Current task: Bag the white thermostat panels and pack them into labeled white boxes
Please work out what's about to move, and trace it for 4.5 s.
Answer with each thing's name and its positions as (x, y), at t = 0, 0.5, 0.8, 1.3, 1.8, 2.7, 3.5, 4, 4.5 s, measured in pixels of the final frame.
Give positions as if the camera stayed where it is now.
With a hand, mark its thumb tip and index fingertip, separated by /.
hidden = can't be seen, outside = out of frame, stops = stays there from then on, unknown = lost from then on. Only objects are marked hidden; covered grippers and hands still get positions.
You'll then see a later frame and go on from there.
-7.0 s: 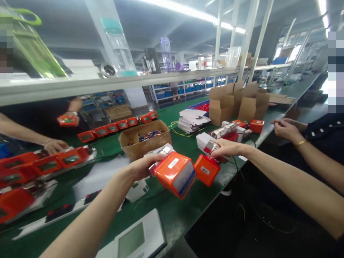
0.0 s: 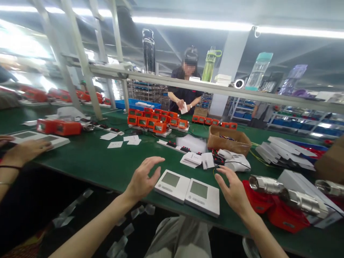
clear plastic bag: hidden hidden (190, 143) (194, 135) (183, 140) (177, 147) (146, 180) (137, 190) (118, 202)
left hand: (159, 169)/(164, 162) (161, 148)/(167, 144) (163, 152)/(170, 148) (164, 151)/(169, 148) (175, 146)/(177, 151) (171, 138)/(169, 142) (149, 187)/(153, 191) (134, 187)/(139, 187) (100, 196)/(100, 203)
right hand: (217, 177)/(216, 171) (193, 145)/(194, 143) (196, 146)/(198, 144) (199, 133)/(201, 133) (190, 133)/(189, 138) (186, 144)/(186, 143) (160, 190)/(157, 190) (157, 195)/(158, 190) (158, 190)/(147, 193)

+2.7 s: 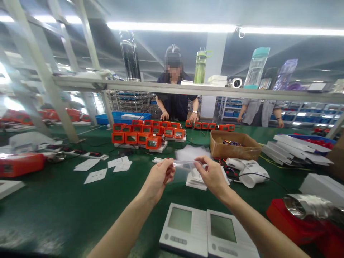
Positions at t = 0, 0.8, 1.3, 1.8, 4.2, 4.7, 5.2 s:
clear plastic bag: (184, 171) (146, 236) outside outside (150, 210) (151, 212) (152, 213)
left hand: (176, 160)/(173, 167) (154, 254)/(160, 253) outside/(137, 257) outside unknown
right hand: (195, 164)/(194, 162) outside/(167, 252) outside/(169, 253) outside (150, 229)/(156, 218) (203, 180)/(205, 176) (204, 180)/(207, 178)

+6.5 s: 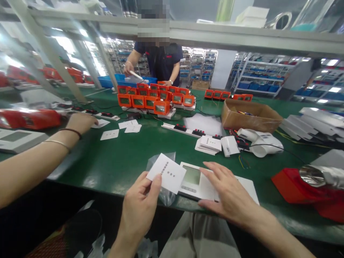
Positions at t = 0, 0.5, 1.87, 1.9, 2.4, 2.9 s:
clear plastic bag: (161, 179) (172, 182) hidden hidden (108, 153) (130, 172)
white printed instruction card: (167, 173) (178, 175) hidden hidden hidden hidden
white thermostat panel: (242, 191) (264, 197) (180, 181) (180, 182) (205, 192) (187, 230)
left hand: (162, 176)/(166, 181) (171, 179)/(171, 189) (157, 183)/(167, 191) (158, 184)/(168, 192) (119, 165)/(130, 158) (140, 194)/(153, 187)
right hand: (202, 202)/(200, 172) (270, 222)/(246, 186) (192, 177)/(185, 169) (192, 178)/(183, 172) (215, 184)/(205, 177) (202, 215)/(194, 216)

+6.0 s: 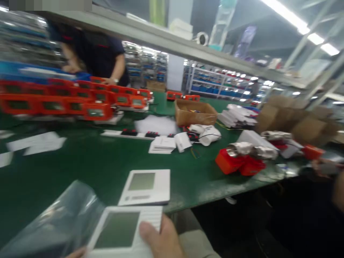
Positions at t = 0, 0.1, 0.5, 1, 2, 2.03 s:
white thermostat panel: hidden (123, 248) (127, 247) (130, 246) (118, 246) (117, 246)

